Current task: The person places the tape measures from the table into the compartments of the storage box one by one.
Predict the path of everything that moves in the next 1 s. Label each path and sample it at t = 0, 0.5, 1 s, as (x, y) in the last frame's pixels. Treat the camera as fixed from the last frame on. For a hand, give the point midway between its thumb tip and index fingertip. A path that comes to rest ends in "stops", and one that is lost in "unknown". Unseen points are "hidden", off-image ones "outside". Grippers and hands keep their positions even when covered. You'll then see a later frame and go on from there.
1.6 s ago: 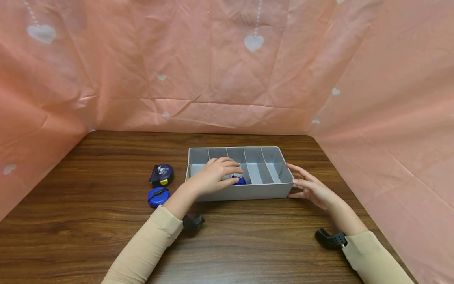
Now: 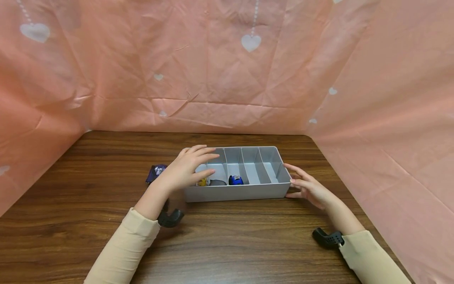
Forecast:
left hand: (221, 164) (207, 165) (195, 166)

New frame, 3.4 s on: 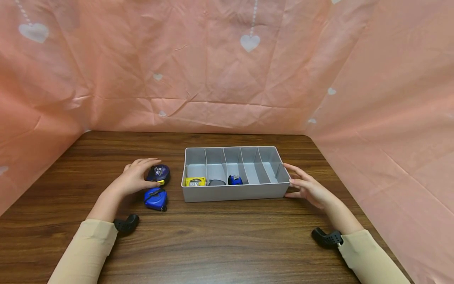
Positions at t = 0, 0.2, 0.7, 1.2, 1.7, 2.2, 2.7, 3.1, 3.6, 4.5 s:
dark navy 5m tape measure with yellow button: (159, 174) (159, 174) (159, 174) (159, 174) (159, 175) (157, 172) (156, 169) (157, 168) (158, 166) (165, 164)
left hand: (165, 172) (165, 173) (164, 175) (164, 175) (164, 175) (163, 173) (163, 169) (163, 169) (164, 167) (171, 165)

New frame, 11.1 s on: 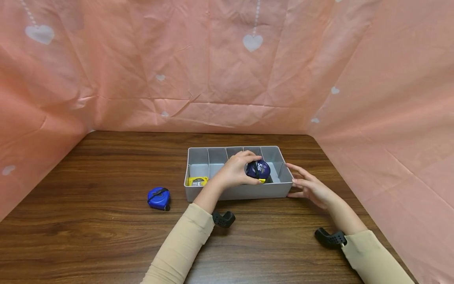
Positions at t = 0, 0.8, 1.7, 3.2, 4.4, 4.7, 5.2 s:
left hand: (266, 170) (267, 171) (269, 174) (261, 174) (248, 170) (244, 170) unknown

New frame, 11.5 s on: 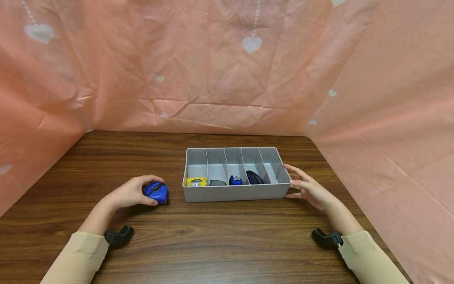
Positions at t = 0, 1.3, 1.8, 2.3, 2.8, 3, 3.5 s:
bright blue tape measure with black strap: (157, 193) (155, 186) (154, 181) (157, 178) (158, 175) (159, 172) (169, 166)
left hand: (166, 193) (164, 185) (163, 180) (166, 177) (167, 174) (169, 172) (178, 166)

